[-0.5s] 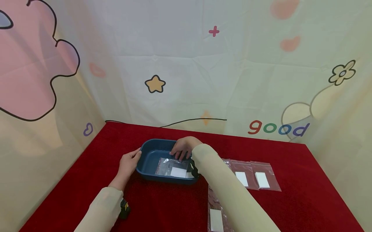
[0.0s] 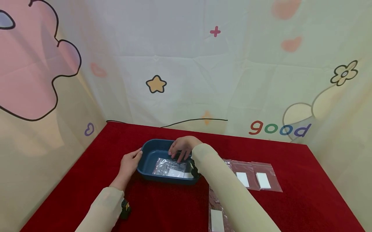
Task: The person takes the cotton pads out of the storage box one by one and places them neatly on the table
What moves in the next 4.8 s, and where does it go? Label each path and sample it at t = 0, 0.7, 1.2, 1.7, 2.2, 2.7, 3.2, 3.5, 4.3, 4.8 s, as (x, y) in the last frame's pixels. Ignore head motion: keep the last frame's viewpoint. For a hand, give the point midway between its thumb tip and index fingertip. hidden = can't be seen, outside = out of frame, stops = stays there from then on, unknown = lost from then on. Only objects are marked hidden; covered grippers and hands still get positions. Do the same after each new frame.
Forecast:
clear zip bag with cotton pads: (170, 168) (170, 168) (170, 166) (172, 162) (172, 156) (175, 150) (182, 150) (189, 153) (203, 169) (212, 179)
right hand: (172, 152) (174, 158) (174, 156) (175, 152) (176, 145) (183, 140) (191, 141) (197, 145) (211, 163) (220, 172)

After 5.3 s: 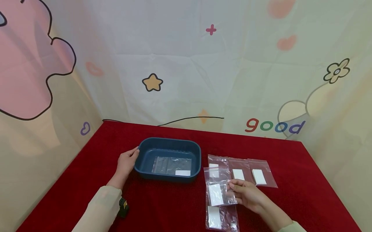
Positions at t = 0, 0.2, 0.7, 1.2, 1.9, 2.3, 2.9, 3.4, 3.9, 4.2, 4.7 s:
clear zip bag with cotton pads: (220, 186) (226, 189) (236, 193) (245, 198) (251, 201) (250, 202) (249, 202) stops
right hand: (227, 179) (231, 182) (241, 188) (248, 192) (254, 195) (255, 196) (254, 195) (254, 195) (255, 190) (249, 180) (232, 159)

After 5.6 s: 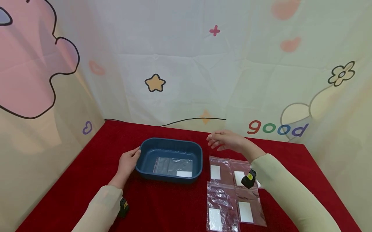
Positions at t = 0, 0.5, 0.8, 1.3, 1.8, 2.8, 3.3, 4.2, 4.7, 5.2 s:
clear zip bag with cotton pads: (173, 167) (173, 167) (173, 167) (173, 167) (173, 167) (173, 166) (173, 165) (172, 160) (175, 156) (174, 152)
right hand: (208, 138) (196, 132) (185, 134) (178, 137) (173, 145) (176, 155) (176, 156) (175, 149) (175, 144) (172, 140)

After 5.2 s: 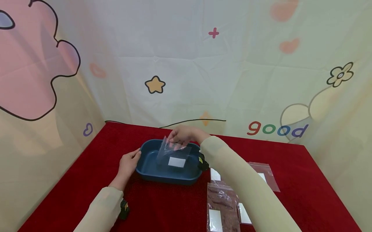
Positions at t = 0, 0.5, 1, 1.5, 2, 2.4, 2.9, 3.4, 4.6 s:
clear zip bag with cotton pads: (174, 153) (175, 151) (180, 153) (192, 158) (214, 170) (235, 179) (264, 192) (266, 189) (277, 210)
right hand: (172, 141) (173, 138) (180, 138) (196, 142) (219, 153) (239, 161) (263, 174) (267, 177) (280, 202)

